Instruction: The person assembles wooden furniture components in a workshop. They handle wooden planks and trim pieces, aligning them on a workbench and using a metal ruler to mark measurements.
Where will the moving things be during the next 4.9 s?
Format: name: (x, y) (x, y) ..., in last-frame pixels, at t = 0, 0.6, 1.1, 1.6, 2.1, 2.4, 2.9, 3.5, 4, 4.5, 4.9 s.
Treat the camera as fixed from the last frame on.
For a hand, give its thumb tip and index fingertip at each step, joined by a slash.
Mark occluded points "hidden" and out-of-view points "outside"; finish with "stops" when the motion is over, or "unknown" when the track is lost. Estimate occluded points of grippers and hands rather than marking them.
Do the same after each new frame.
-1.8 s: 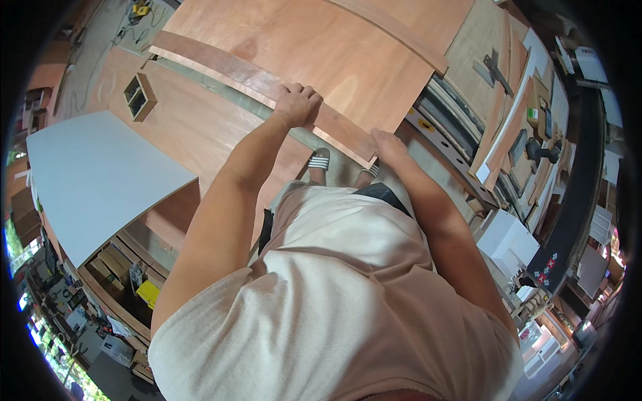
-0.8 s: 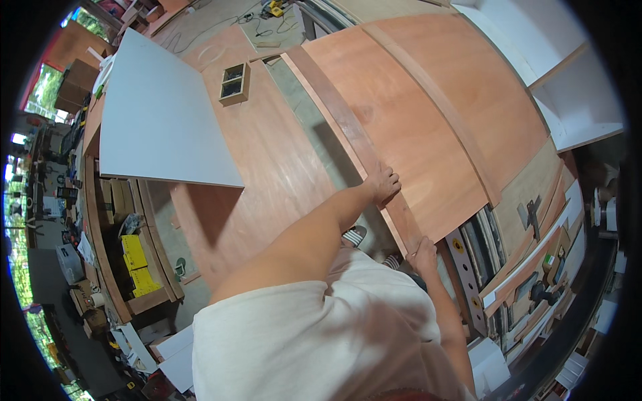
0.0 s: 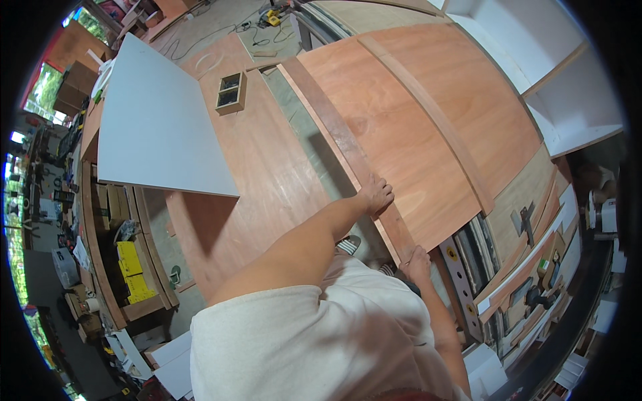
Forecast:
long glossy brown wooden strip: (349, 145) (350, 146) (359, 160) (359, 169) stops
short wooden plank: (527, 278) (527, 278) (527, 278) (527, 278) (527, 278) (527, 278) (527, 278) (534, 273) (525, 200) (519, 198) (519, 198)
left hand: (375, 216)/(389, 197) (374, 216)/(388, 196) (370, 207)/(382, 180) (351, 267)/(345, 270) (384, 293)/(376, 283) (366, 281)/(363, 274) (370, 275)/(364, 270) (364, 300)/(352, 293) (387, 296)/(371, 290) (356, 314)/(345, 308) (388, 277)/(377, 270)
right hand: (404, 265)/(416, 253) (403, 267)/(418, 248) (410, 316)/(424, 312) (407, 329)/(412, 326) (428, 337)/(428, 336) (423, 334)/(421, 332) (479, 309)/(490, 311) (500, 294)/(512, 289) (501, 210)/(508, 207) (495, 278)/(511, 273) (499, 270)/(507, 264)

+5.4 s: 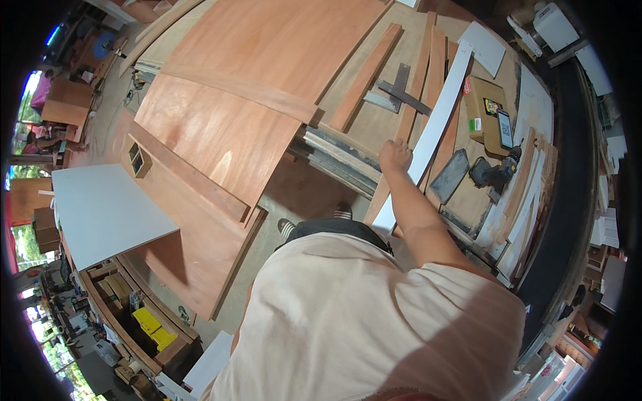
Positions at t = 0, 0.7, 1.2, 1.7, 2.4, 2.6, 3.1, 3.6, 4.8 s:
long wooden plank with one white face: (438, 122) (436, 129) (434, 129) (446, 135) (434, 107) (341, 85) (180, 155) (171, 163) (196, 175)
left hand: (267, 278)/(261, 276) (266, 260)/(260, 258) (267, 258)/(261, 256) (268, 261)/(261, 259) (281, 199)/(282, 198) (294, 153)/(300, 147) (198, 151)/(200, 154) (185, 163)/(187, 166) (205, 180)/(205, 181)
right hand: (390, 148)/(391, 148) (429, 162)/(426, 166) (412, 169)/(432, 170) (427, 170)/(436, 165) (454, 213)/(434, 196) (415, 208)/(392, 196) (268, 219)/(258, 195) (233, 216)/(230, 203) (248, 206)/(252, 198)

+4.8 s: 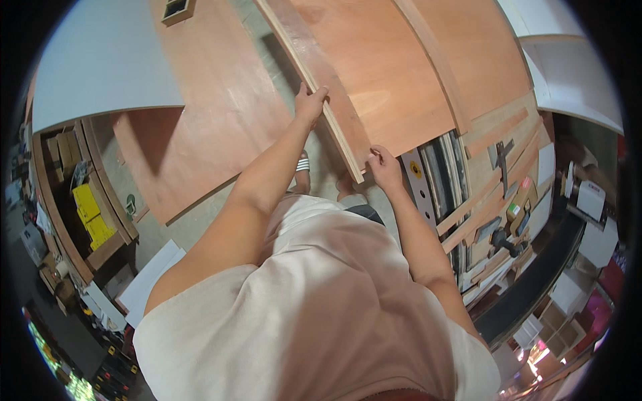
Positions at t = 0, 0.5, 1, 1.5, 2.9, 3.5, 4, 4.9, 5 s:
long wooden plank with one white face: (303, 70) (302, 73) (306, 80) (307, 79) (306, 81) (295, 84) (282, 57) (281, 48) (281, 50)
left hand: (325, 89)/(308, 84) (325, 90)/(317, 85) (349, 142)/(349, 147) (348, 139)/(349, 145) (341, 139)/(338, 135) (336, 140)/(338, 138) (338, 139)/(337, 137) (341, 138)/(331, 138) (343, 138)/(331, 138)
right hand: (369, 158)/(372, 150) (367, 171)/(374, 153) (368, 167)/(374, 153) (369, 166)/(374, 153) (387, 151)/(379, 142) (388, 152)/(384, 150) (408, 168)/(407, 171) (379, 160)/(381, 155) (376, 159)/(379, 154)

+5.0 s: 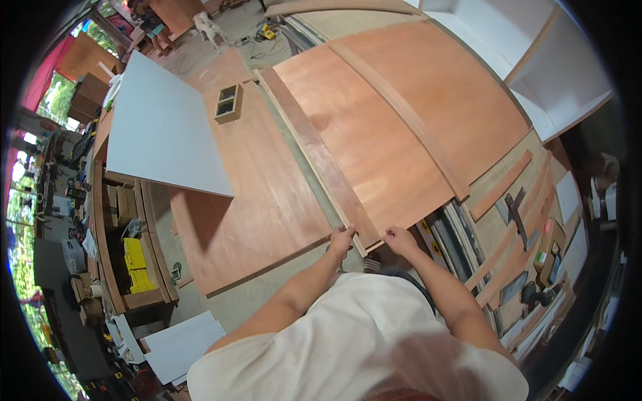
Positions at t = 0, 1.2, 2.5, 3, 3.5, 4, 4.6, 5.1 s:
short wooden plank: (504, 184) (504, 184) (504, 184) (510, 185) (518, 159) (403, 240) (385, 246) (416, 218)
long wooden plank with one white face: (301, 154) (396, 149) (447, 127) (441, 136) stops
left hand: (354, 224)/(347, 225) (402, 174)/(402, 176) (418, 158)/(404, 142) (350, 232)/(343, 220) (348, 253)/(338, 244) (358, 264)/(342, 261) (323, 288)/(304, 288) (368, 256)/(357, 251)
right hand: (384, 238)/(388, 234) (422, 213)/(433, 219) (478, 214)/(484, 221) (495, 205)/(489, 205) (512, 238)/(515, 237) (475, 212)/(479, 204) (436, 213)/(436, 207) (471, 177)/(469, 173)

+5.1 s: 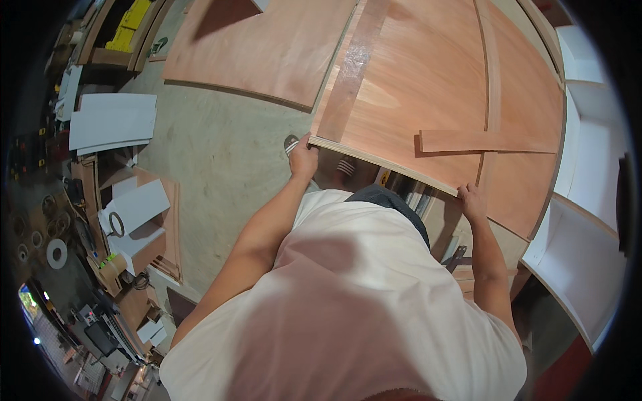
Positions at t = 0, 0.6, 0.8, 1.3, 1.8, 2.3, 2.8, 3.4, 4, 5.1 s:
long glossy brown wooden strip: (359, 48) (359, 48) (359, 48) (359, 48) (359, 48) (364, 40) (359, 38) (357, 37) (360, 32) (352, 26)
short wooden plank: (386, 164) (381, 161) (379, 160) (373, 156) (374, 162) (379, 165) (377, 163) (377, 162) (377, 163) (372, 158)
right hand: (460, 198)/(462, 193) (455, 199)/(456, 191) (450, 196)/(451, 187) (408, 174)/(411, 165) (394, 148)/(393, 132) (362, 88)/(338, 85) (351, 85)/(331, 83) (350, 87)/(335, 84) (349, 89)/(334, 85) (350, 28)/(375, 3)

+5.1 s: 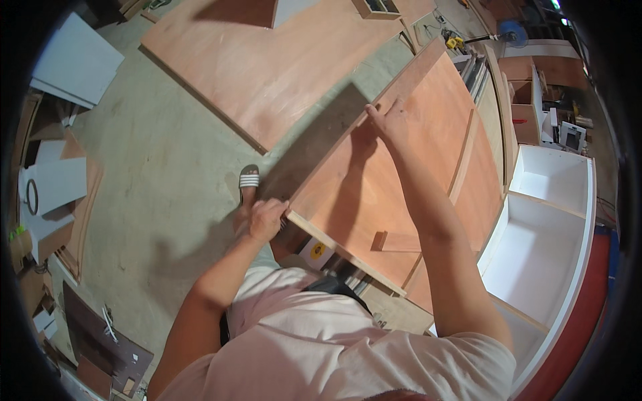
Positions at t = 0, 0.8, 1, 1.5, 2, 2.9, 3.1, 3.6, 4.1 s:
long glossy brown wooden strip: (375, 113) (378, 103) (378, 100) (377, 102) (377, 100) (369, 112) (368, 120) (366, 130) (363, 139)
left hand: (284, 209)/(287, 205) (288, 223)/(289, 214) (288, 223)/(288, 214) (286, 221)/(290, 213) (288, 221)/(289, 214) (281, 215)/(288, 209) (281, 213)/(288, 208) (279, 209)/(286, 204) (284, 206)/(288, 204)
right hand: (369, 110)/(403, 98) (397, 90)/(417, 93) (397, 90)/(418, 93) (398, 89)/(415, 97) (396, 88)/(417, 96) (367, 125)/(395, 119) (344, 179)/(360, 149) (313, 196)/(301, 186) (309, 198)/(300, 192)

